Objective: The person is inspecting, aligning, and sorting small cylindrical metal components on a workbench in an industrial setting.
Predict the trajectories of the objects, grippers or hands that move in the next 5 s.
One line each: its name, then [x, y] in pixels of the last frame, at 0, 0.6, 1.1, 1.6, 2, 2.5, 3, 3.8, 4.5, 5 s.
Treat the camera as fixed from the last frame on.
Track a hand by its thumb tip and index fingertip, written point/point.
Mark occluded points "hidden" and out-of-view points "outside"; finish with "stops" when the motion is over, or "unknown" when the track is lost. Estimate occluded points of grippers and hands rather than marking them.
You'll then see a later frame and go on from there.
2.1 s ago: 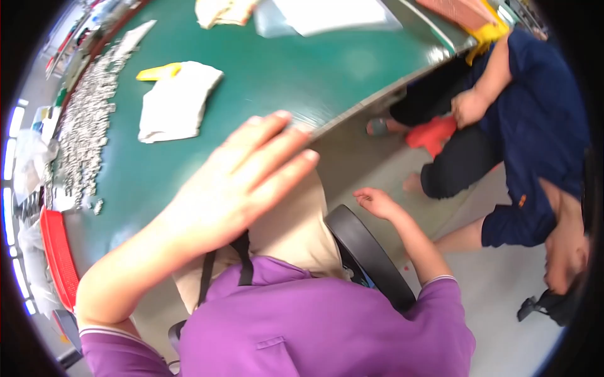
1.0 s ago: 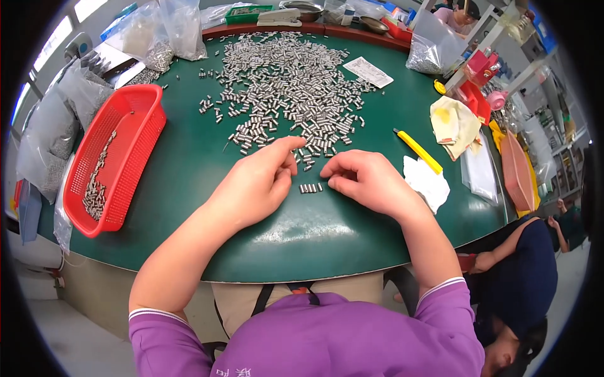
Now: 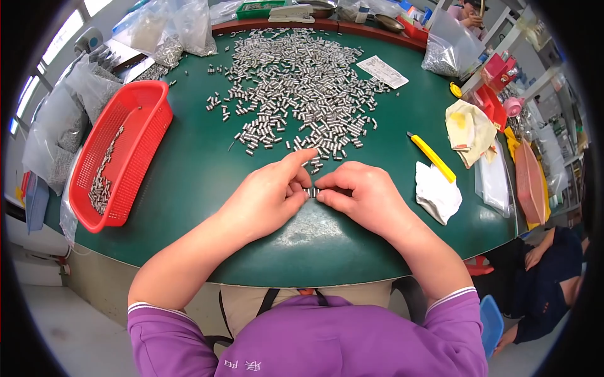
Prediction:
first bunch of small metal cylinders: [312, 192] [313, 200] [313, 199] [313, 199] [316, 200] [316, 200] [301, 183] [279, 156] [284, 155] [288, 158]
left hand: [299, 194]/[313, 152] [305, 206]/[318, 160] [303, 210]/[314, 157] [302, 207]/[313, 158] [297, 188]/[302, 138] [311, 182]/[308, 141] [315, 209]/[329, 193] [274, 135]/[282, 142] [277, 137]/[284, 139] [283, 141]/[290, 145]
right hand: [324, 197]/[321, 186] [321, 207]/[324, 195] [321, 212]/[324, 194] [319, 211]/[323, 196] [335, 189]/[332, 171] [322, 188]/[322, 172] [341, 150]/[345, 142] [375, 128]/[376, 124] [362, 133]/[357, 117] [319, 177]/[292, 159]

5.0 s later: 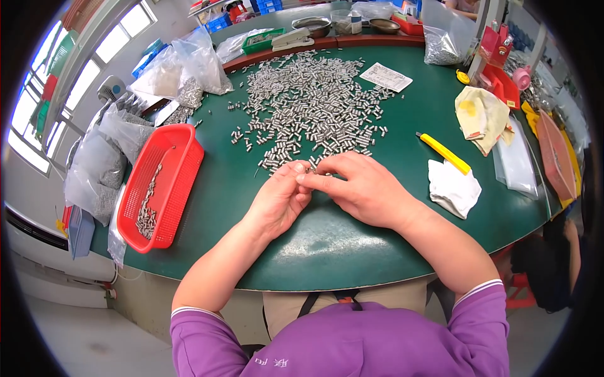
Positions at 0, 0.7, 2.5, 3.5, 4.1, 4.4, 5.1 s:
left hand: [299, 162]/[306, 164] [296, 161]/[307, 166] [263, 190]/[261, 180] [300, 203]/[294, 176] [271, 153]/[266, 135] [275, 153]/[271, 136] [284, 149]/[277, 133]
right hand: [333, 190]/[304, 177] [341, 184]/[314, 168] [354, 156]/[346, 149] [343, 186]/[341, 181] [343, 162]/[340, 158] [310, 130]/[305, 128] [303, 123]/[300, 119]

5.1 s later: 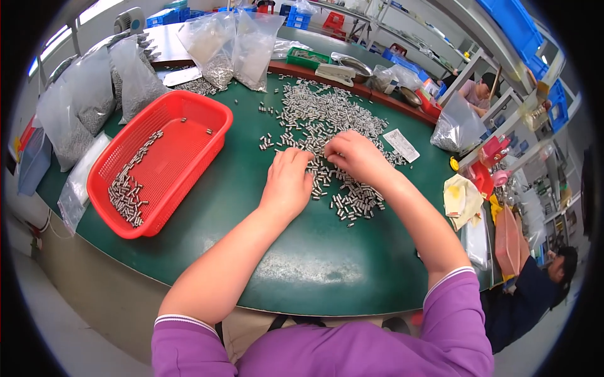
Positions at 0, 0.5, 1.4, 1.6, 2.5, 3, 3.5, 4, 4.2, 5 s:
single small metal cylinder: [325, 155] [331, 162] [349, 110] [328, 120] [374, 91] hidden hidden hidden hidden hidden
left hand: [308, 175]/[310, 157] [325, 168]/[320, 163] [327, 206]/[332, 197] [326, 201]/[329, 193] [326, 197]/[330, 188] [326, 197]/[330, 186] [323, 220]/[312, 193] [327, 223]/[339, 193] [327, 226]/[342, 191] [333, 231]/[347, 203]
right hand: [332, 158]/[331, 153] [334, 158]/[330, 157] [350, 113]/[346, 111] [331, 118]/[328, 120] [374, 90]/[374, 86] [356, 83]/[355, 77] [370, 225]/[363, 202] [346, 222]/[346, 205] [355, 221]/[356, 208] [346, 230]/[342, 219]

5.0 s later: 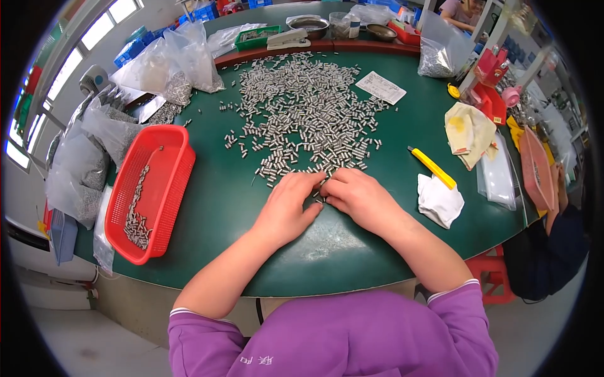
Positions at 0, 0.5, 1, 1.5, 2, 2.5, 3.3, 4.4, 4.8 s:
left hand: [318, 205]/[323, 174] [319, 208]/[325, 181] [315, 209]/[319, 181] [309, 210]/[313, 170] [302, 208]/[310, 170] [315, 216]/[312, 171] [316, 216]/[318, 173] [300, 201]/[299, 160] [300, 208]/[307, 164]
right hand: [330, 201]/[323, 191] [336, 203]/[331, 195] [339, 199]/[333, 195] [333, 203]/[319, 195] [334, 199]/[315, 191] [330, 200]/[315, 191] [335, 202]/[322, 190] [350, 198]/[337, 193] [341, 212]/[338, 198]

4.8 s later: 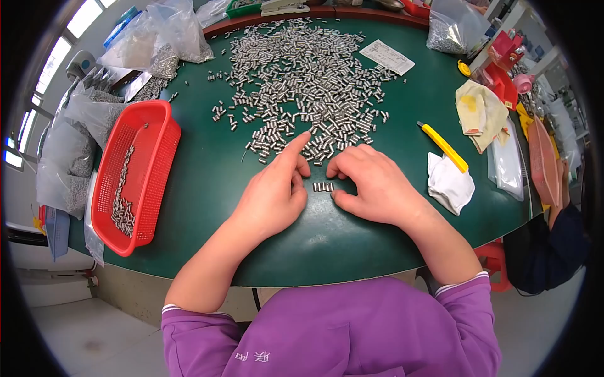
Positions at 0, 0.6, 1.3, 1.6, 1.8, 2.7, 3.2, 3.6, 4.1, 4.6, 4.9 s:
left hand: [296, 186]/[305, 137] [309, 200]/[318, 145] [311, 174]/[309, 143] [307, 170]/[318, 165] [303, 163]/[310, 159] [307, 173]/[302, 169] [293, 146]/[283, 125] [305, 149]/[261, 112] [296, 147]/[266, 110] [295, 140]/[266, 105] [275, 140]/[261, 104]
right hand: [342, 191]/[340, 176] [342, 190]/[340, 179] [335, 180]/[337, 169] [328, 177]/[329, 166] [328, 176]/[324, 162] [330, 178]/[329, 166] [350, 96]/[350, 76] [284, 71]/[293, 36] [274, 61]/[280, 52] [279, 56]/[290, 56] [307, 162]/[322, 155]

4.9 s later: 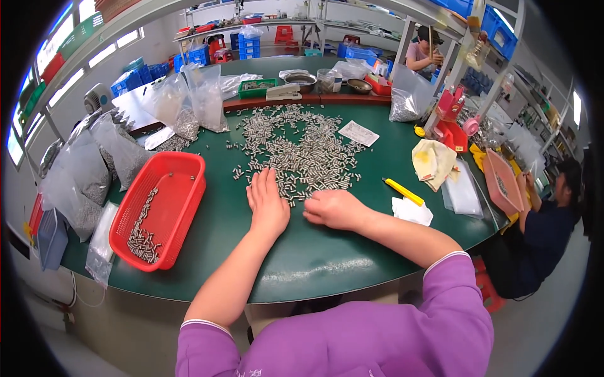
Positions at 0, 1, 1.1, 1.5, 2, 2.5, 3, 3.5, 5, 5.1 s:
left hand: [278, 199]/[270, 171] [268, 187]/[242, 166] [255, 184]/[223, 175] [294, 189]/[273, 170] [289, 186]/[290, 175] [313, 218]/[315, 192] [309, 221]/[317, 194] [309, 223]/[312, 194] [313, 229]/[320, 193] [313, 230]/[320, 194]
right hand: [305, 214]/[315, 208] [291, 194]/[294, 182] [296, 189]/[297, 175] [337, 184]/[336, 182] [335, 195]/[334, 194] [331, 210]/[329, 207] [333, 222]/[329, 217] [329, 221]/[322, 214] [338, 226]/[337, 220] [338, 227]/[336, 221]

